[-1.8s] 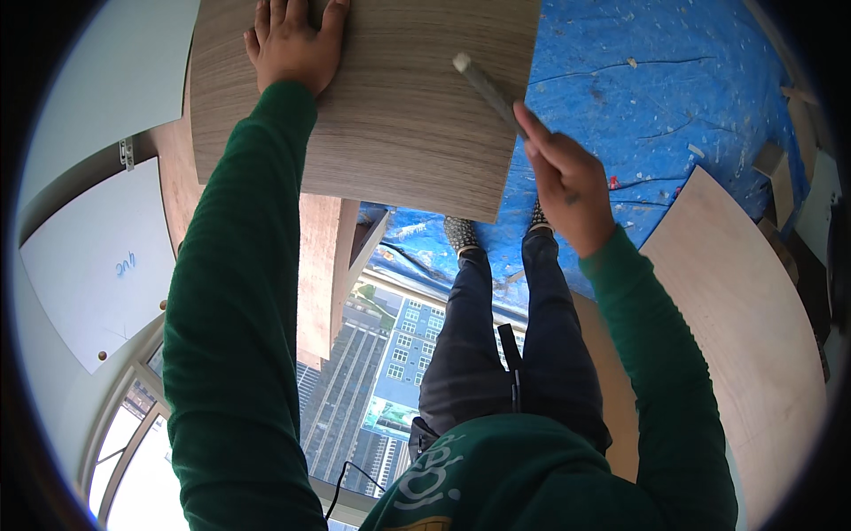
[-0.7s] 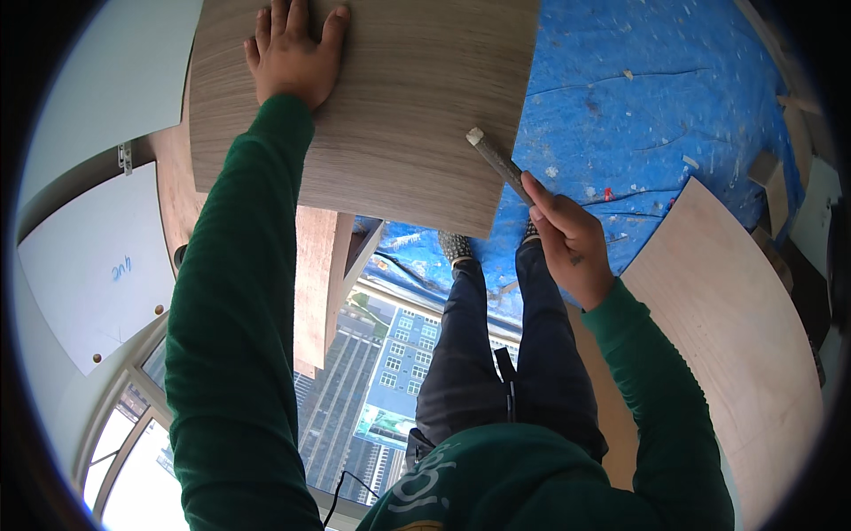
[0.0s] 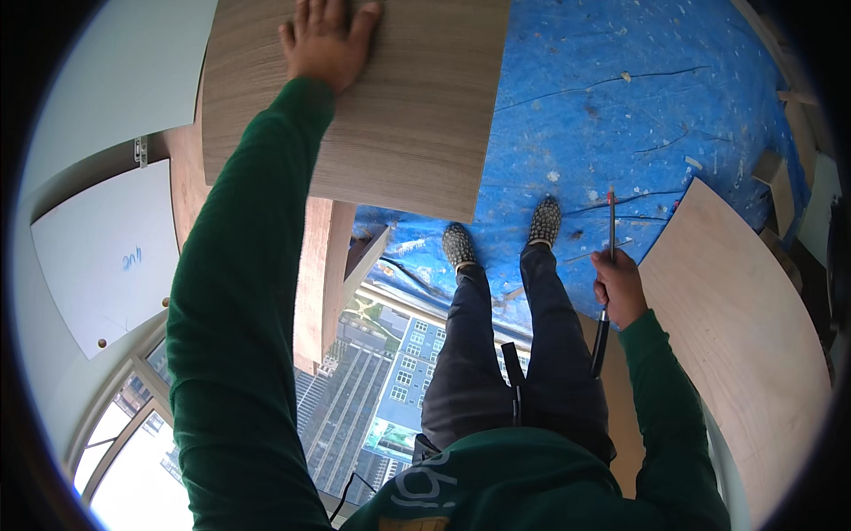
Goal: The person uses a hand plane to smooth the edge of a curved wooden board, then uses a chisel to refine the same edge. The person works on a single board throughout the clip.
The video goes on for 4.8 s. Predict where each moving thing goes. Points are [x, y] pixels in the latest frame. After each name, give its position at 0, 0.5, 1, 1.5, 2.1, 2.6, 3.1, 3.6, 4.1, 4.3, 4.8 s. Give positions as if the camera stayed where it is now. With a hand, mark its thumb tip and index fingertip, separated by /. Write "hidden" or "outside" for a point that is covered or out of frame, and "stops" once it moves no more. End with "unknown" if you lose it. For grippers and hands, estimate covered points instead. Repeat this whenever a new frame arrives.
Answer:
metal file with black handle: [610, 281] [610, 283] [620, 303] [660, 283] [679, 149] outside outside outside outside outside outside
left hand: [379, 11]/outside [495, 262]/[520, 228] [482, 176]/[465, 120] [489, 21]/outside outside outside outside stops
right hand: [594, 249]/[601, 263] [597, 261]/[596, 262] [609, 305]/[609, 314] [654, 276]/[650, 286] [669, 151]/[669, 166] [624, 1]/[627, 8] outside outside outside outside outside

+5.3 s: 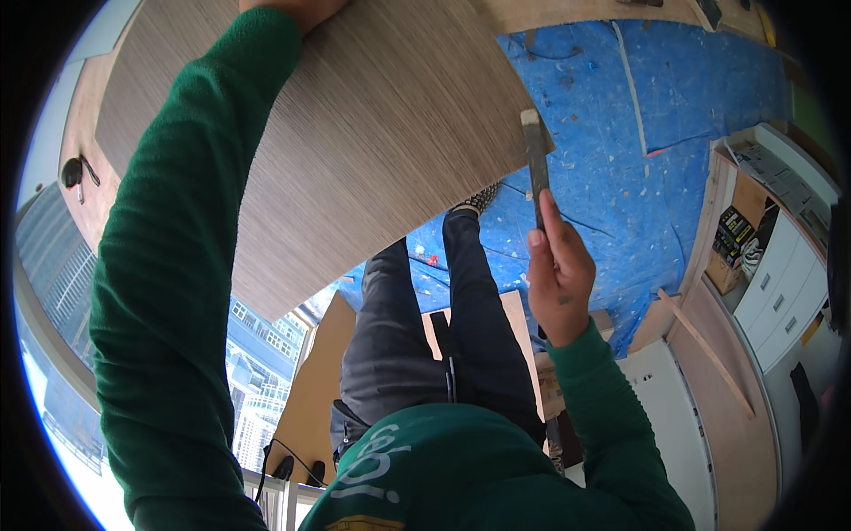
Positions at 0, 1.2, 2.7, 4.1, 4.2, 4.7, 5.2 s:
metal file with black handle: [543, 212] [573, 167] [558, 173] [519, 208] [529, 192] [527, 190] [537, 183]
right hand: [530, 234]/[542, 188] [562, 190]/[572, 146] [546, 197]/[558, 153] [509, 223]/[516, 180] [516, 211]/[526, 168] [513, 213]/[525, 169] [520, 205]/[537, 162]

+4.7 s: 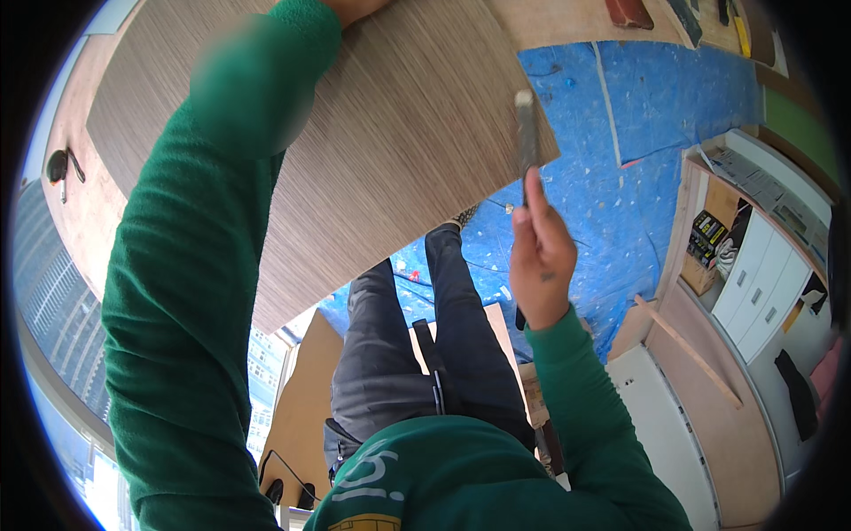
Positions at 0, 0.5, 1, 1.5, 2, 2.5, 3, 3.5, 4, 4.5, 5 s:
metal file with black handle: [529, 199] [538, 193] [537, 194] [550, 183] [535, 222] [543, 195] [573, 176] [555, 191] [548, 213] [548, 186] [568, 177]
right hand: [515, 222]/[528, 179] [521, 214]/[538, 172] [523, 209]/[542, 169] [528, 206]/[550, 163] [526, 216]/[546, 174] [528, 211]/[548, 167] [564, 171]/[580, 138] [549, 170]/[563, 142] [542, 218]/[559, 177] [537, 212]/[552, 169] [569, 169]/[582, 134]

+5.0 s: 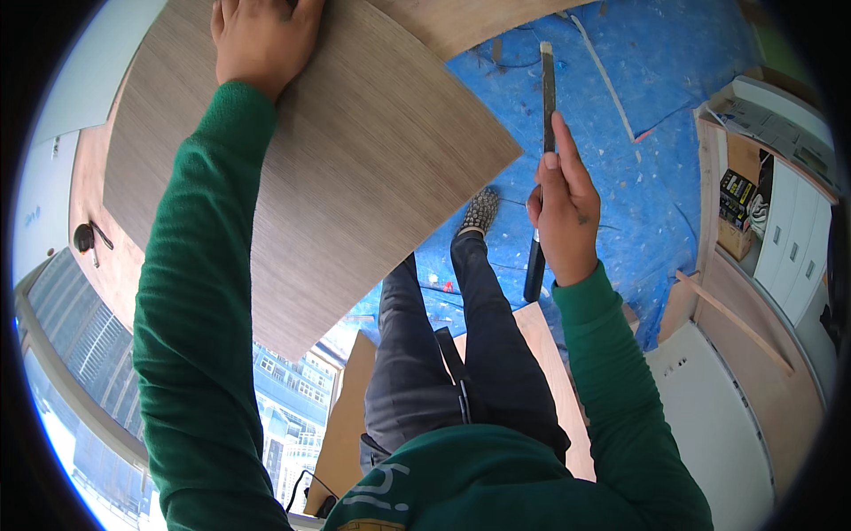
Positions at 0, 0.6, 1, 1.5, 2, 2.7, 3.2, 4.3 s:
metal file with black handle: [548, 166] [552, 194] [528, 192] [511, 219] [543, 202] [546, 195] [501, 191] [512, 204]
right hand: [545, 158]/[554, 119] [541, 200]/[549, 162] [517, 208]/[515, 165] [507, 221]/[506, 181] [531, 208]/[546, 169] [554, 184]/[539, 164] [517, 181]/[505, 152] [510, 181]/[511, 191]

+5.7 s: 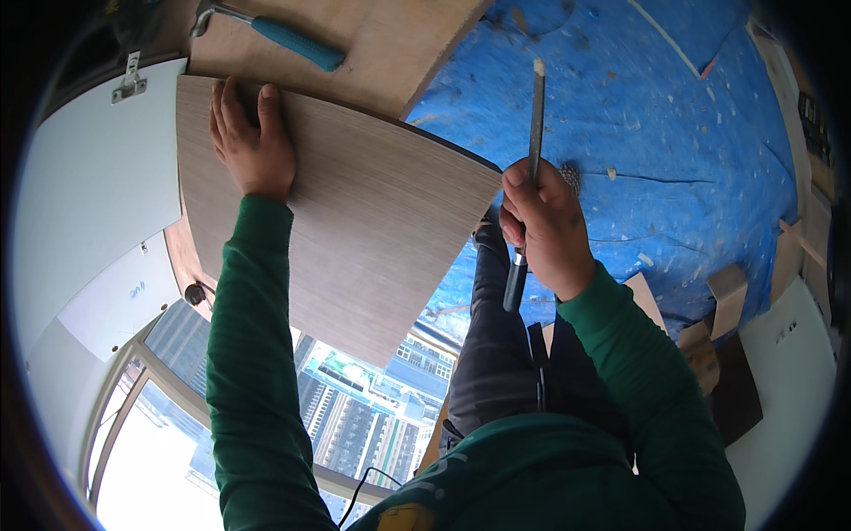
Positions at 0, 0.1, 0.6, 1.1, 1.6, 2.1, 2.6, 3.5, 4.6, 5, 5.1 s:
metal file with black handle: [532, 186] [538, 178] [475, 39] outside [431, 9] stops
plywood sanding block with dark sandpaper: hidden hidden outside outside outside outside [535, 228] [520, 173] [569, 199] [486, 339] [510, 308]
left hand: [271, 88]/[231, 77] [275, 87]/[233, 77] [292, 81]/[248, 74] [294, 81]/[250, 71] [288, 82]/[244, 74] [284, 81]/[241, 72] [280, 83]/[240, 76] [277, 80]/[238, 74] [274, 81]/[235, 68] [261, 85]/[229, 72] [258, 87]/[227, 73]
right hand: [507, 176]/[508, 195] [504, 178]/[512, 184] [449, 38]/outside outside outside unknown

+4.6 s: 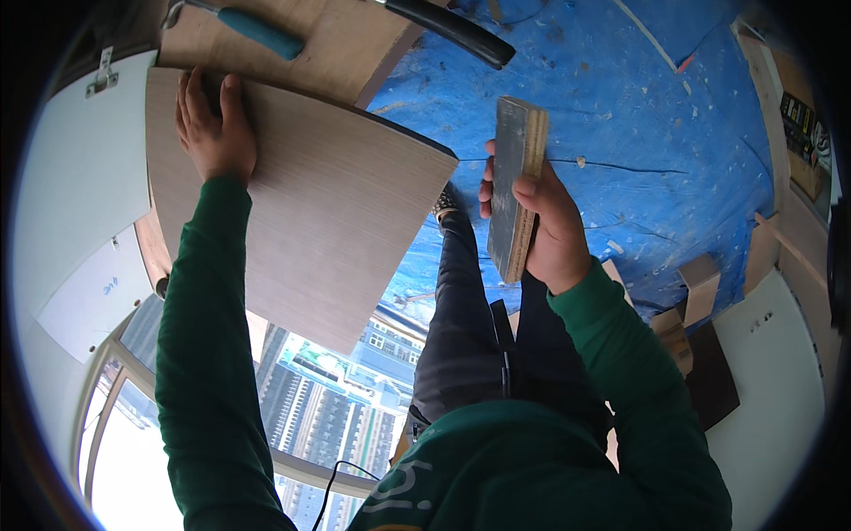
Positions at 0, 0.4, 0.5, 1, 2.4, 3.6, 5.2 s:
plywood sanding block with dark sandpaper: [516, 186] [436, 327] [459, 296] [503, 198] [497, 179] [514, 164] [468, 143]
left hand: [233, 78]/[197, 66] [220, 82]/[192, 69] stops
right hand: [516, 190]/[490, 150] [448, 340]/[438, 258] [466, 327]/[455, 233] [525, 215]/[471, 155] [482, 166]/[471, 122] [484, 144]/[452, 113] [430, 120]/[403, 92]

